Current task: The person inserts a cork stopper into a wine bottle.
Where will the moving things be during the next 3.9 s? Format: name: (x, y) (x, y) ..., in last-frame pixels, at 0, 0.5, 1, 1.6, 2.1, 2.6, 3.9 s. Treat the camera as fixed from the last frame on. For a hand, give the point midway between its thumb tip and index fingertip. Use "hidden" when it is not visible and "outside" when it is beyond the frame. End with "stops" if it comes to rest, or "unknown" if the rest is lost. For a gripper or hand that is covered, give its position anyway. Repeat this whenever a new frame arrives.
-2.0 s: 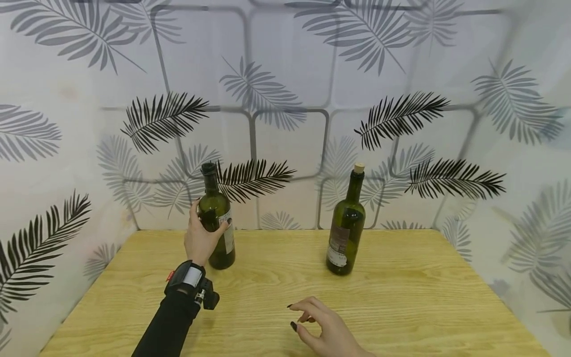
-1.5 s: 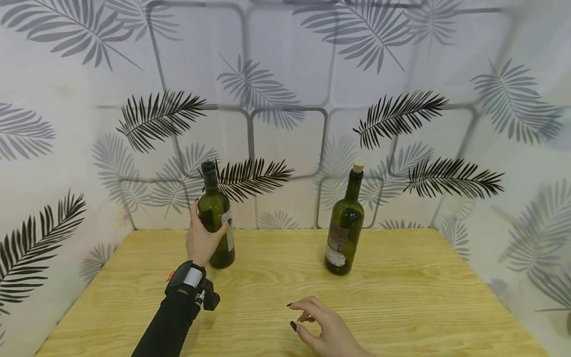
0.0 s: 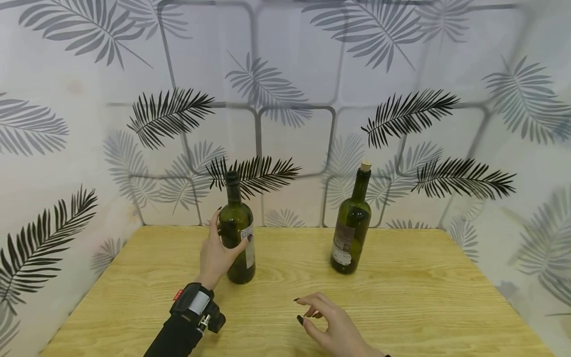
green wine bottle with white label: (237, 234) (249, 243) (263, 255) (278, 269) (287, 283) (294, 289) (294, 289)
left hand: (240, 220) (251, 228) (263, 239) (275, 252) (285, 265) (291, 270) (286, 265)
right hand: (298, 300) (297, 298) (299, 296) (306, 286) (313, 286) (313, 288) (309, 313)

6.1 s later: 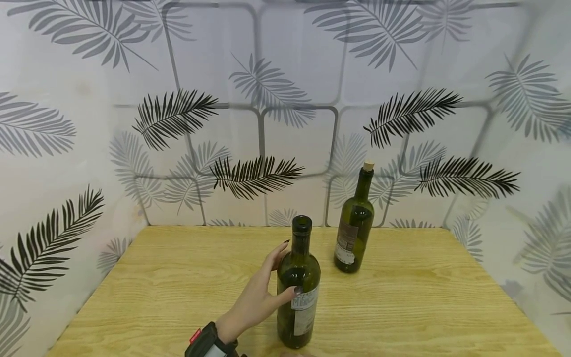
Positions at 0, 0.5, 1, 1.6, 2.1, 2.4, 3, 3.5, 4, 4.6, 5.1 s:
tan cork stopper: hidden hidden hidden hidden (315, 247) (308, 225) (302, 216) stops
left hand: (295, 257) (304, 247) stops

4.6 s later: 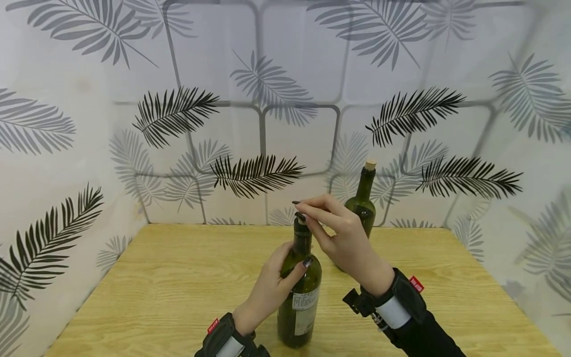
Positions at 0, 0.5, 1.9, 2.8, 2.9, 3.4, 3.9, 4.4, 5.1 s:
green wine bottle with white label: (300, 288) (299, 287) (300, 286) (299, 287) (300, 287) (300, 286) (300, 287) (300, 286) (291, 272)
tan cork stopper: (303, 216) (303, 216) (304, 215) (304, 215) (305, 215) (305, 215) (305, 215) (305, 215) (293, 202)
left hand: (307, 246) (307, 246) (307, 245) (307, 245) (307, 245) (302, 256) (298, 265) (298, 265) (290, 252)
right hand: (300, 211) (301, 211) (300, 210) (304, 213) (307, 214) (324, 231) (328, 254) (323, 282) (317, 295)

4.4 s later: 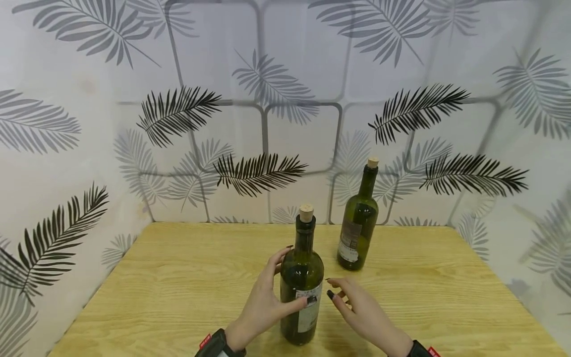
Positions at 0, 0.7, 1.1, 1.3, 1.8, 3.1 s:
green wine bottle with white label: (302, 284) (293, 270) (289, 258) (288, 250) (286, 235) (277, 220)
tan cork stopper: (306, 213) (295, 200) (291, 189) (289, 183) (287, 171) (276, 160)
left hand: (300, 263) (292, 250) (289, 240) (287, 232) (285, 219) (276, 207)
right hand: (325, 280) (319, 293) (314, 295) (313, 296) (311, 299) (307, 306)

